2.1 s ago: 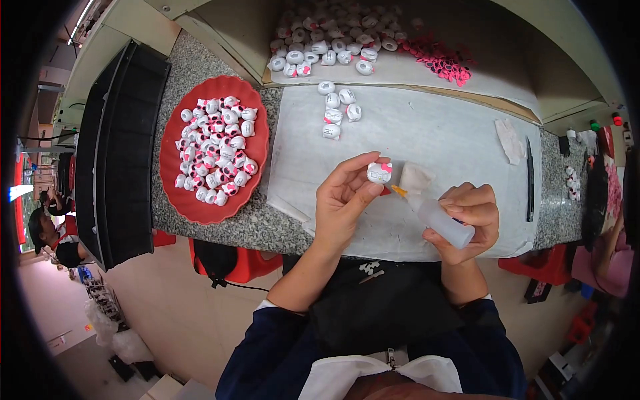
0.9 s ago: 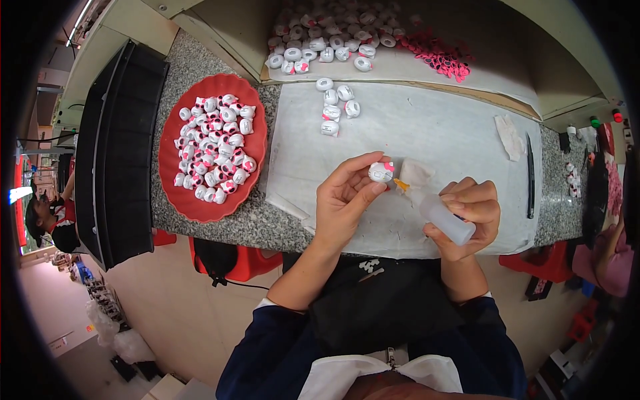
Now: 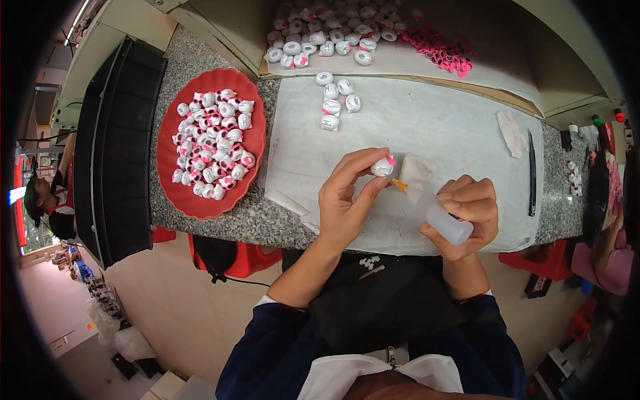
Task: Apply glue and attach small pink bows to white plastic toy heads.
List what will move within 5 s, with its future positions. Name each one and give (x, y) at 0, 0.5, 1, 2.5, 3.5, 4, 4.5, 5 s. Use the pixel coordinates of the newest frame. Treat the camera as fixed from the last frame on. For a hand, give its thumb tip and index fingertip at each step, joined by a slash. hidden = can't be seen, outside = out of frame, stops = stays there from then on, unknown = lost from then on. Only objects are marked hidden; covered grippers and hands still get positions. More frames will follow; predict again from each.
translucent glue bottle with yellow needle tip: (439, 215) (485, 139) (459, 56) (444, 178) (438, 187) (442, 190) (435, 184) (441, 174)
white toy head with pink bow: (383, 166) (364, 158) (372, 158) (392, 175) (400, 184) (402, 196) (396, 190) (235, 87)
left hand: (383, 180)/(381, 150) (369, 172)/(359, 140) (376, 174)/(369, 143) (390, 190)/(390, 164) (393, 198)/(400, 173) (401, 207)/(404, 187) (395, 203)/(398, 187) (337, 139)/(341, 128)
right hand: (413, 228)/(448, 210) (472, 148)/(490, 130) (455, 60)/(461, 51) (407, 180)/(415, 175) (404, 196)/(405, 175) (411, 202)/(410, 182) (404, 198)/(402, 179) (435, 185)/(436, 147)

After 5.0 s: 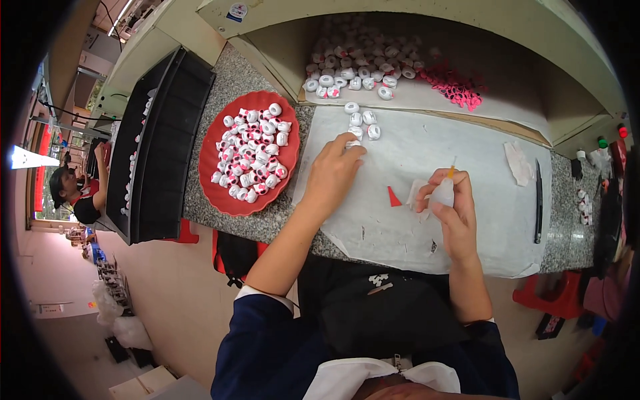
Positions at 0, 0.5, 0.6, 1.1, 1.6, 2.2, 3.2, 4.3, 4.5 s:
translucent glue bottle with yellow needle tip: (442, 194) (472, 182) (480, 180) (441, 221) (440, 229) (438, 231) (433, 231) (462, 96) (480, 100)
white toy head with pink bow: (353, 146) (390, 177) (392, 182) (388, 184) (390, 185) (389, 185) (396, 189) (388, 180) (388, 181)
left hand: (358, 163)/(362, 153) (395, 191)/(392, 163) (398, 194)/(394, 167) (383, 190)/(383, 170) (387, 198)/(384, 176) (388, 197)/(381, 177) (394, 203)/(390, 176) (388, 193)/(384, 166) (389, 195)/(385, 167)
right hand: (436, 203)/(439, 171) (465, 191)/(479, 176) (477, 187)/(489, 173) (418, 234)/(455, 212) (411, 242)/(449, 220) (413, 238)/(448, 226) (408, 241)/(442, 222) (467, 100)/(461, 86) (467, 101)/(468, 90)

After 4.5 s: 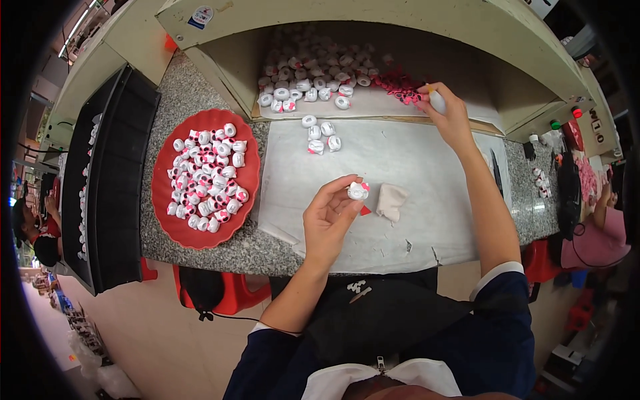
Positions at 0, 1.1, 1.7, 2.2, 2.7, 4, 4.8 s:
translucent glue bottle with yellow needle tip: (437, 101) (412, 201) (408, 206) (409, 206) (407, 208) (451, 180) (414, 226)
white toy head with pink bow: (358, 190) (367, 203) (377, 210) (380, 209) (379, 210) (246, 175) (246, 175)
white toy head with pink bow: (334, 143) (334, 143) (334, 143) (334, 143) (334, 143) (362, 185) (354, 193)
left hand: (361, 204)/(354, 177) (370, 212)/(367, 188) (372, 222)/(376, 201) (376, 220)/(377, 198) (374, 222)/(376, 204) (364, 194)/(365, 177) (361, 207)/(350, 178)
right hand: (424, 103)/(425, 92) (383, 209)/(391, 199) (381, 223)/(381, 201) (385, 219)/(382, 199) (383, 219)/(382, 205) (444, 187)/(457, 173) (388, 241)/(423, 217)

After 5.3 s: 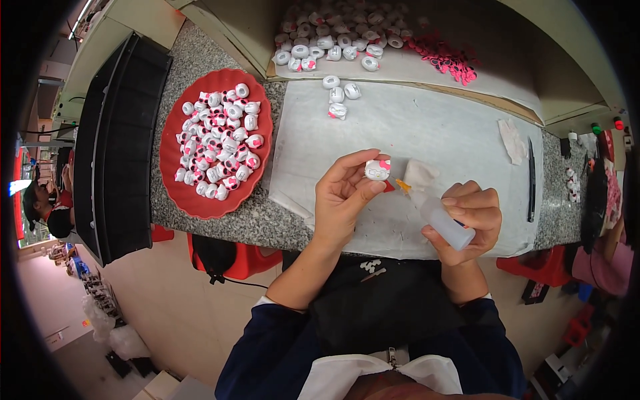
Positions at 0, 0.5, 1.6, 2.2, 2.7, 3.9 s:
translucent glue bottle with yellow needle tip: (442, 220) (439, 222) (447, 215) (447, 63) (479, 95) (432, 191)
white toy head with pink bow: (377, 169) (379, 170) (378, 169) (369, 165) (375, 164) (396, 191)
small pink and black toy accessory: hidden hidden hidden hidden (444, 90) (394, 198)
right hand: (412, 230)/(453, 212) (409, 232)/(448, 215) (423, 225)/(458, 206) (446, 65)/(449, 50) (454, 96)/(457, 91) (398, 206)/(403, 180)

